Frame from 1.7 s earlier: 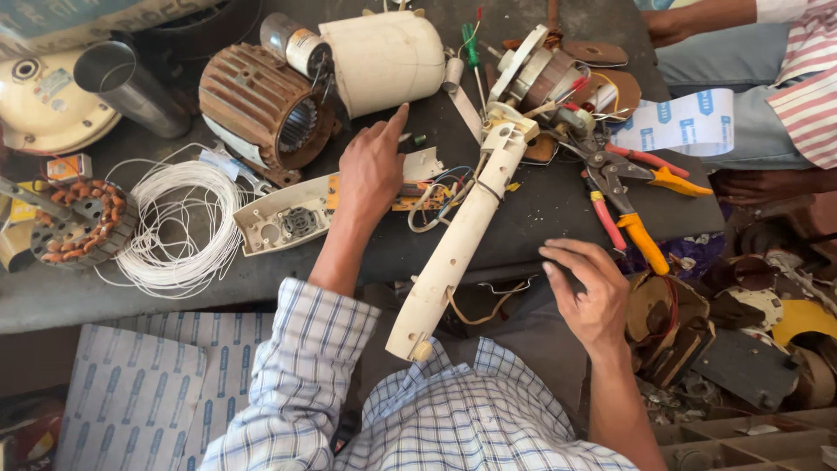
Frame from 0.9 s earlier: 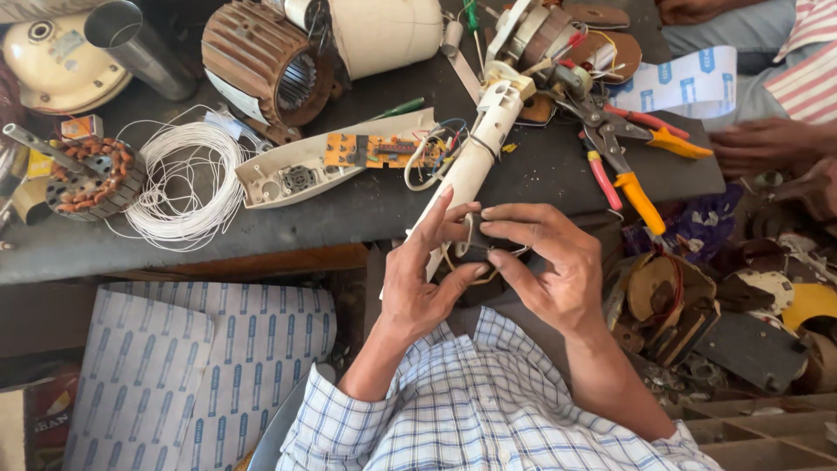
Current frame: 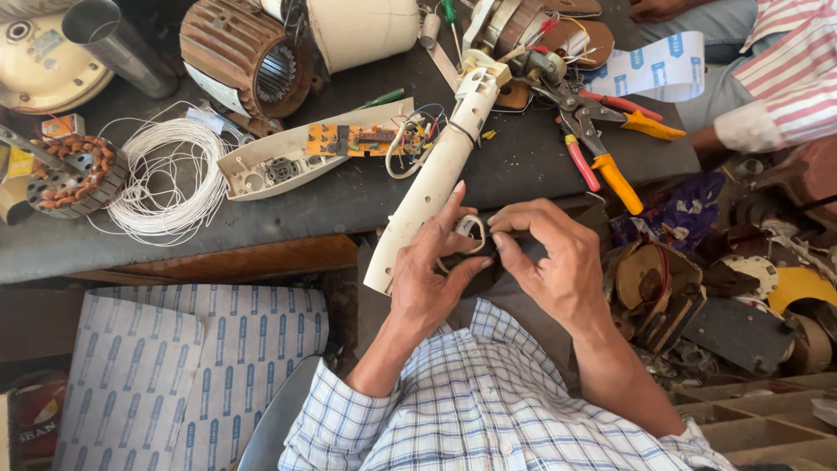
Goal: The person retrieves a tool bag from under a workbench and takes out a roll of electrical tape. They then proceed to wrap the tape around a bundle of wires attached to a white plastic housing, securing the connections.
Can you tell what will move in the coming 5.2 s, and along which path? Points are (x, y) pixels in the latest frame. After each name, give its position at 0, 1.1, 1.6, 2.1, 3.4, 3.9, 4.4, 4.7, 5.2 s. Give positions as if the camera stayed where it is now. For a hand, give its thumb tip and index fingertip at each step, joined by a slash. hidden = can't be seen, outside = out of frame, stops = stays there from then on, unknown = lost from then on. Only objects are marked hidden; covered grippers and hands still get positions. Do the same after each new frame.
flattened roll of black electrical tape: (469, 234) (449, 279) (443, 285) (433, 283) (438, 349) hidden hidden hidden (347, 98)
left hand: (487, 266)/(455, 184) (460, 297)/(427, 213) (441, 298)/(423, 215) (432, 298)/(426, 211) (451, 360)/(447, 275) (318, 329)/(313, 275) (358, 112)/(362, 44) (370, 101)/(372, 56) (405, 151)/(386, 63)
right hand: (499, 234)/(503, 225) (476, 266)/(484, 255) (502, 254)/(500, 251) (473, 279)/(467, 251) (456, 345)/(462, 333) (581, 379)/(579, 365) (572, 265)/(571, 251) (570, 264)/(568, 256) (512, 200)/(521, 193)

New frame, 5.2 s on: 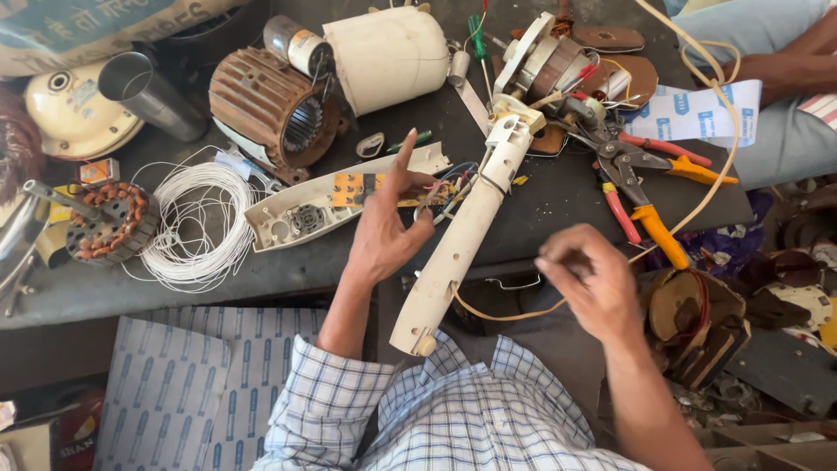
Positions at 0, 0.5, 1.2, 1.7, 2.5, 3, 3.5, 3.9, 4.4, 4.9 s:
left hand: (429, 215)/(411, 128) (447, 211)/(440, 134) (448, 210)/(444, 146) (448, 208)/(437, 145) (447, 211)/(432, 157) (446, 209)/(432, 155) (447, 208)/(438, 153) (450, 212)/(439, 153) (448, 205)/(437, 151) (449, 204)/(431, 150)
right hand: (541, 264)/(551, 258) (492, 235)/(505, 224) (489, 223)/(495, 215) (491, 221)/(488, 209) (487, 223)/(490, 213) (489, 219)/(488, 209) (489, 220)/(487, 212) (490, 211)/(492, 202) (480, 210)/(475, 202) (458, 204)/(473, 153)

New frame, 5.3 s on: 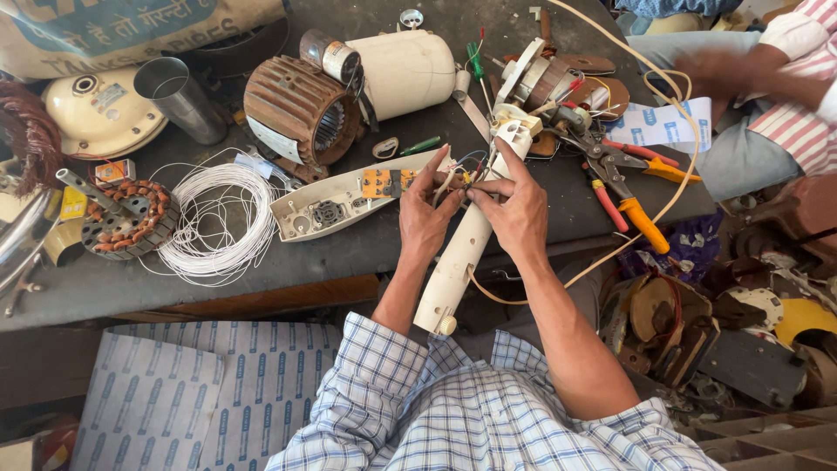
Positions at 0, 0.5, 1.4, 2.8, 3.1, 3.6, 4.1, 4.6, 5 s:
left hand: (461, 196)/(445, 147) (460, 196)/(447, 146) (467, 199)/(430, 138) (461, 191)/(427, 136) (461, 195)/(433, 132) (456, 194)/(435, 133) (469, 198)/(432, 132) (467, 192)/(436, 129) (467, 192)/(438, 128)
right hand: (469, 194)/(498, 136) (467, 196)/(489, 145) (458, 182)/(480, 128) (472, 187)/(487, 147) (469, 184)/(486, 144) (466, 186)/(478, 142) (470, 186)/(491, 131) (495, 183)/(494, 132) (485, 185)/(487, 143)

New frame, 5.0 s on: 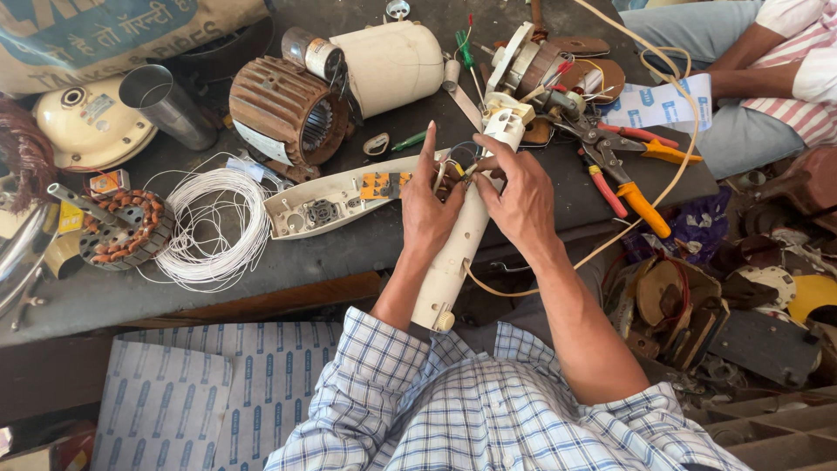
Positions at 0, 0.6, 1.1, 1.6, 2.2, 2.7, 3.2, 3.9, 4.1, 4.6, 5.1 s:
left hand: (460, 185)/(426, 121) (460, 184)/(425, 124) (457, 183)/(418, 120) (460, 186)/(427, 125) (465, 194)/(433, 130) (455, 188)/(410, 127) (450, 183)/(399, 128) (452, 191)/(400, 129) (454, 190)/(409, 129) (453, 183)/(425, 125) (463, 188)/(434, 126)
right hand: (478, 177)/(477, 134) (471, 185)/(480, 137) (471, 194)/(489, 145) (472, 194)/(499, 135) (467, 188)/(509, 118) (480, 190)/(495, 147) (462, 185)/(484, 135) (465, 184)/(470, 137) (465, 184)/(468, 134) (467, 176)/(465, 134) (466, 180)/(483, 115)

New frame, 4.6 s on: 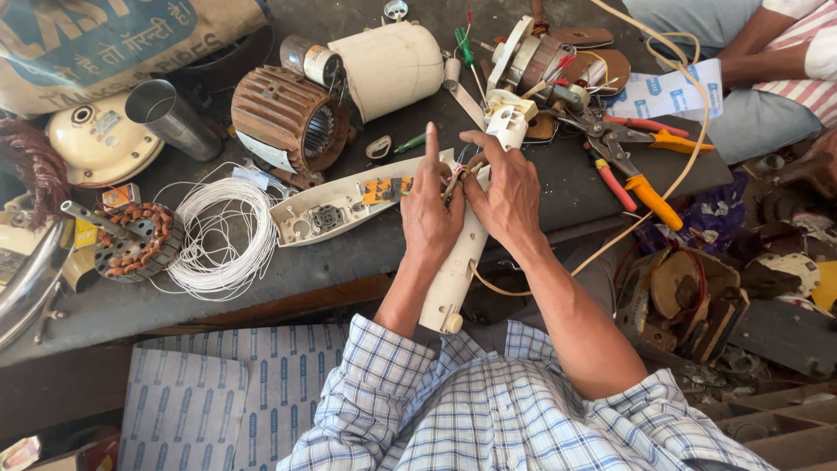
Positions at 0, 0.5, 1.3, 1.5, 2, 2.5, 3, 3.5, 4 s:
left hand: (455, 184)/(424, 128) (466, 189)/(433, 128) (460, 183)/(420, 125) (458, 185)/(420, 125) (457, 184)/(419, 126) (452, 183)/(392, 131) (453, 186)/(405, 130) (456, 193)/(411, 137) (454, 190)/(413, 133)
right hand: (469, 177)/(465, 135) (469, 181)/(483, 114) (477, 185)/(478, 168) (472, 185)/(475, 170) (469, 187)/(473, 173) (468, 192)/(473, 184) (464, 195)/(469, 186) (465, 193)/(466, 184) (481, 186)/(478, 179)

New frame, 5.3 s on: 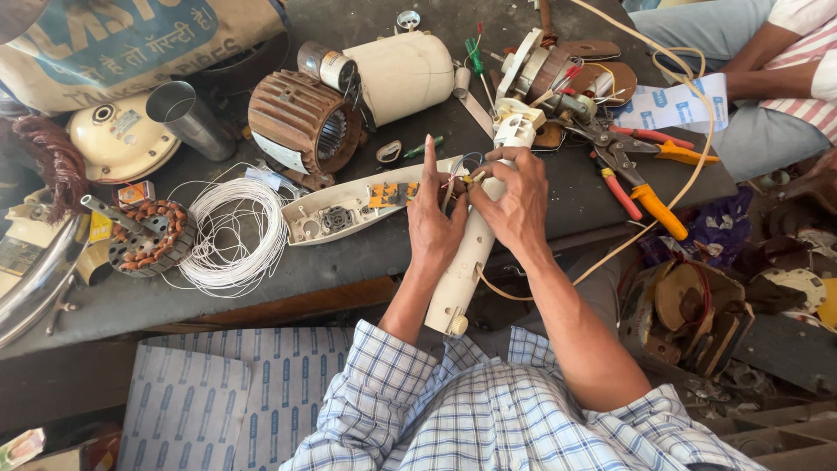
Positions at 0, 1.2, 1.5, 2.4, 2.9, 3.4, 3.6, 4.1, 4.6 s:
orange circuit board: (394, 194) (394, 194) (394, 194) (420, 187) (420, 184) (423, 184) (426, 185) (402, 192) (388, 192)
bundle of coloured wires: (464, 178) (463, 182) (462, 181) (460, 188) (461, 186) (461, 185) (459, 186) (438, 182) hidden
left hand: (461, 197)/(422, 138) (469, 198)/(446, 131) (473, 200)/(449, 131) (464, 199)/(417, 140) (451, 204)/(421, 139) (412, 209)/(406, 158) (399, 201)/(405, 170) (379, 219)/(378, 185) (366, 214)/(354, 169)
right hand: (475, 189)/(478, 177) (538, 207)/(532, 189) (551, 212)/(545, 197) (533, 194)/(529, 176) (476, 169)/(476, 161) (468, 157)/(464, 150) (470, 159)/(464, 152) (441, 183)/(441, 144) (424, 206)/(414, 178)

